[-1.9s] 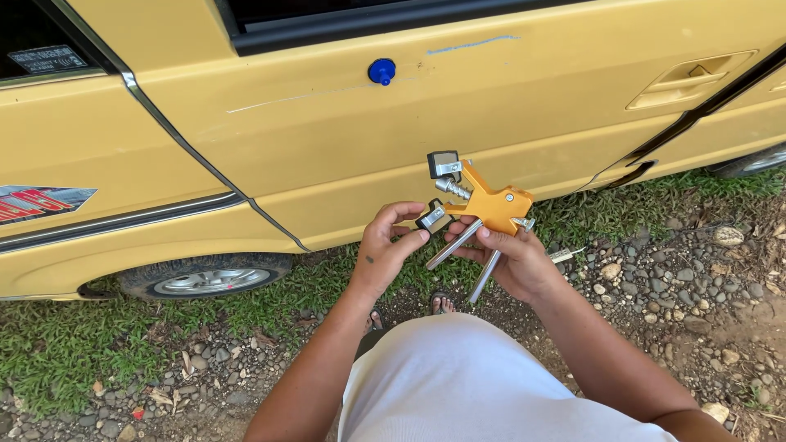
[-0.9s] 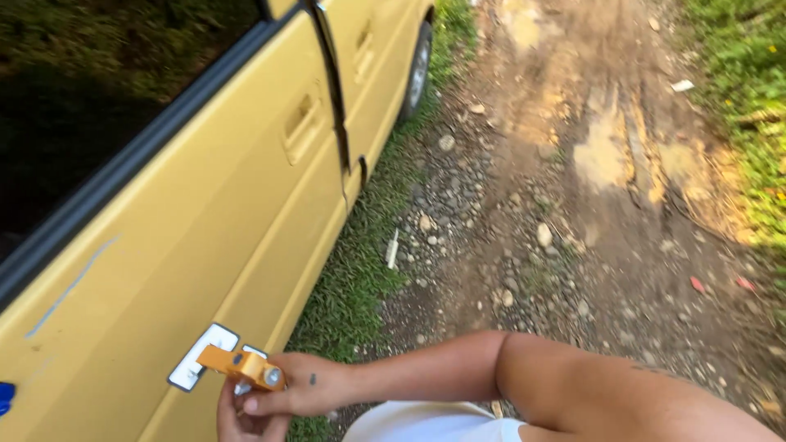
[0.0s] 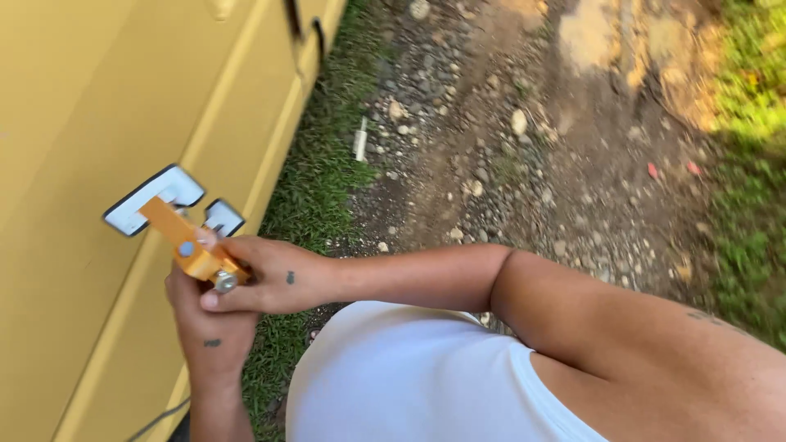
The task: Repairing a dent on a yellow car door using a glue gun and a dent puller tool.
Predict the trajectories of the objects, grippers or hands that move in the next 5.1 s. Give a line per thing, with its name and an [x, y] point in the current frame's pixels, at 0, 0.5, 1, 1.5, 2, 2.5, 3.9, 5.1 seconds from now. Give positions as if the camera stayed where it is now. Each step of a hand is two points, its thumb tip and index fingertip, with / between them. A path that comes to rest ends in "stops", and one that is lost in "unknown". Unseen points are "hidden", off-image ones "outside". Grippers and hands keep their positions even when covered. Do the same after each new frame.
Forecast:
orange dent puller tool: [194, 250] [175, 343] outside outside [135, 435] outside [171, 303] [203, 317]
left hand: [244, 266]/[213, 243] [222, 351]/[172, 335] outside [168, 441]/[155, 419] [180, 431]/[187, 435] [165, 439]/[165, 432] [262, 333]/[181, 335] [108, 390]/[88, 381]
right hand: [212, 307]/[206, 273] [227, 381]/[181, 344] [199, 338]/[181, 335] [196, 346]/[176, 333] [172, 338]/[149, 326] [175, 342]/[153, 330] [260, 308]/[217, 303] [249, 314]/[241, 336]

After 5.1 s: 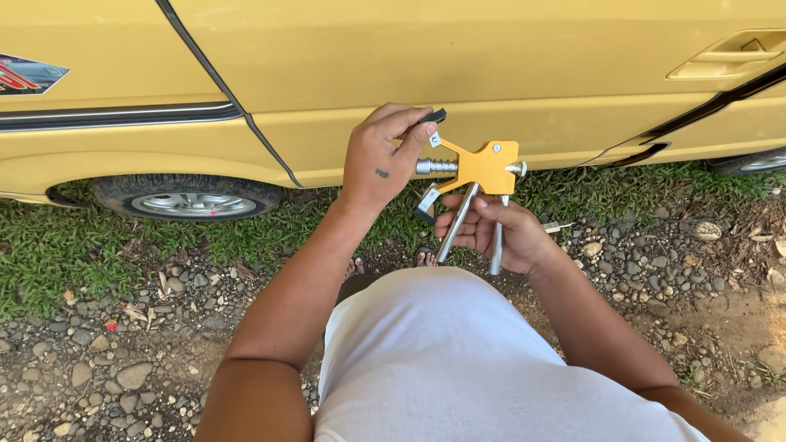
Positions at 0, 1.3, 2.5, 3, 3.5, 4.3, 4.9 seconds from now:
orange dent puller tool: [483, 167] [492, 165] [485, 151] [461, 153] [441, 148] [439, 185] [429, 207]
left hand: [432, 125]/[431, 110] [424, 135]/[424, 123] [421, 113]/[421, 91] [401, 131]/[404, 94] [380, 125]/[373, 118] [362, 120]/[389, 115] [373, 149]/[403, 150]
right hand: [481, 199]/[449, 198] [493, 195]/[496, 218] [480, 191]/[465, 179] [489, 168]/[473, 136] [479, 145]/[464, 131] [469, 174]/[456, 161] [446, 211]/[444, 189]

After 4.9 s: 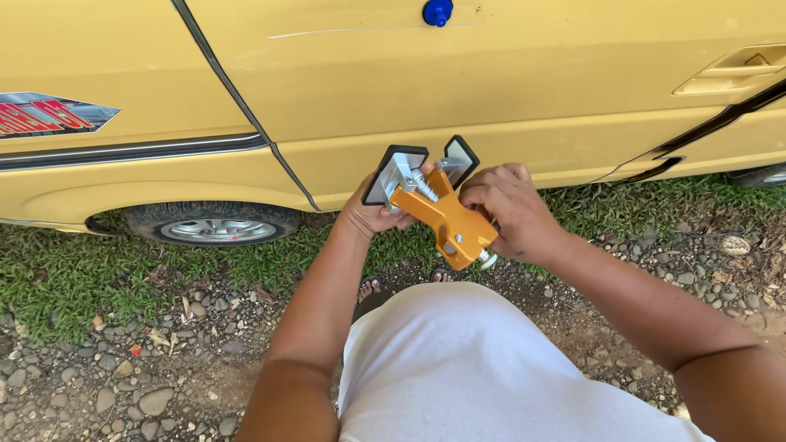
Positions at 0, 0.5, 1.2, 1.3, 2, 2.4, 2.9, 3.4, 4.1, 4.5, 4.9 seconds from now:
orange dent puller tool: [451, 221] [438, 235] [438, 225] [436, 224] [454, 122] [448, 94] [448, 96] [442, 113] [446, 115] [443, 109] [443, 109]
left hand: [395, 166]/[423, 166] [383, 182]/[414, 178] [405, 183]/[423, 168] [402, 180]/[427, 156] [404, 102]/[396, 86] [403, 66]/[395, 51] [394, 62]/[389, 56] [388, 68]/[383, 60] [390, 72]/[385, 64] [398, 81]/[386, 81] [402, 78]/[389, 73]
right hand: [468, 225]/[465, 204] [467, 230]/[454, 211] [476, 230]/[454, 203] [477, 231]/[454, 202] [496, 142]/[484, 115] [486, 118]/[477, 89] [485, 118]/[474, 90] [483, 128]/[471, 97] [484, 133]/[471, 101] [479, 134]/[473, 103] [470, 138]/[472, 102]

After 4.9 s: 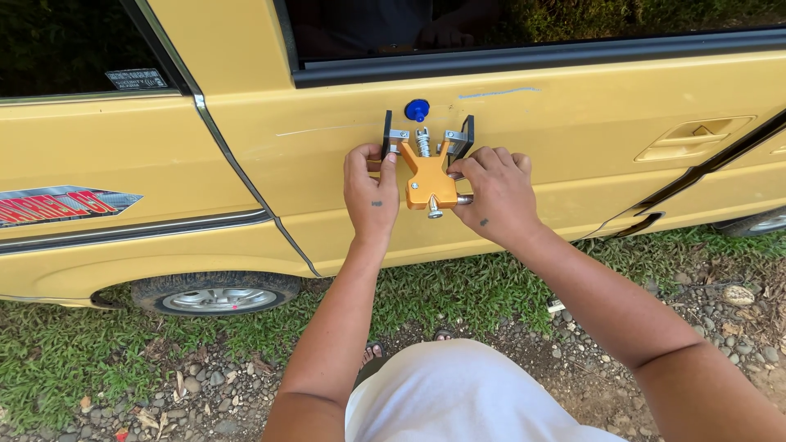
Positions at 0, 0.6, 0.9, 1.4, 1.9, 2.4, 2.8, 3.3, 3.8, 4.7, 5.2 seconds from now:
orange dent puller tool: [429, 178] [430, 181] [430, 190] [432, 194] [432, 194] [436, 166] [433, 160] stops
left hand: [392, 154]/[380, 150] [390, 161]/[379, 157] [386, 169]/[375, 162] [389, 175]/[374, 153] [387, 171]/[380, 155] [389, 142]/[385, 134] [385, 137]/[380, 128] [384, 128]/[380, 120] [383, 127]/[378, 124] [382, 123]/[372, 117] [382, 128]/[373, 130]
right hand: [455, 202]/[454, 172] [459, 203]/[456, 174] [462, 206]/[454, 181] [462, 207]/[455, 184] [462, 206]/[456, 182] [460, 186]/[458, 159] [456, 182]/[455, 154] [457, 177]/[456, 152] [457, 177]/[456, 151] stops

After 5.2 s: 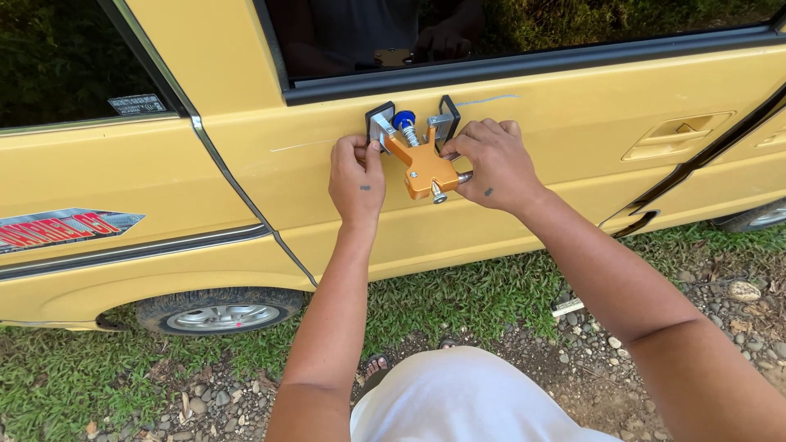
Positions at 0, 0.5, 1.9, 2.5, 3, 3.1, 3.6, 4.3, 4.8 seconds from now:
left hand: [375, 142]/[367, 144] [405, 182]/[414, 178] [421, 178]/[408, 156] [436, 198]/[440, 208] [440, 194]/[448, 202] [437, 192]/[452, 201] [432, 191]/[447, 202] [434, 195]/[444, 202] [427, 194]/[441, 200]
right hand: [454, 184]/[447, 156] [456, 184]/[447, 156] [455, 187]/[451, 136] stops

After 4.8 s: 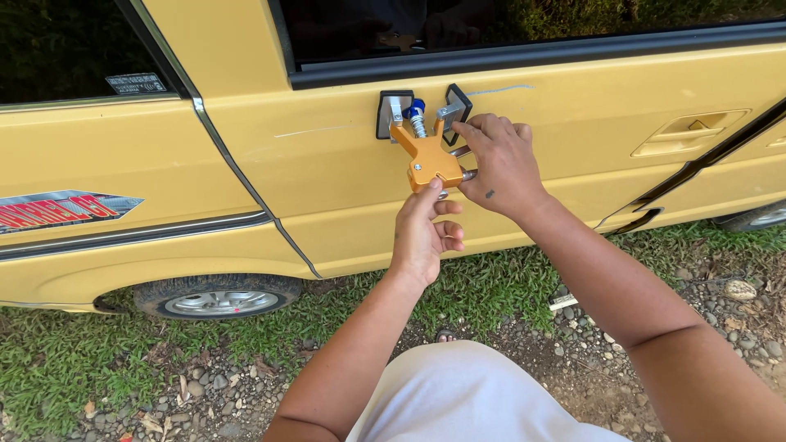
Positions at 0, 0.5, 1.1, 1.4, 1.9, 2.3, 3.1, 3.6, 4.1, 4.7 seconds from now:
left hand: [432, 186]/[447, 193] [434, 188]/[450, 195] [428, 192]/[448, 196] [430, 190]/[445, 198] [369, 131]/[358, 118] [388, 115]/[378, 95] [384, 111]/[375, 110] [387, 114]/[378, 113] [389, 116]/[379, 114] [382, 113]/[374, 109]

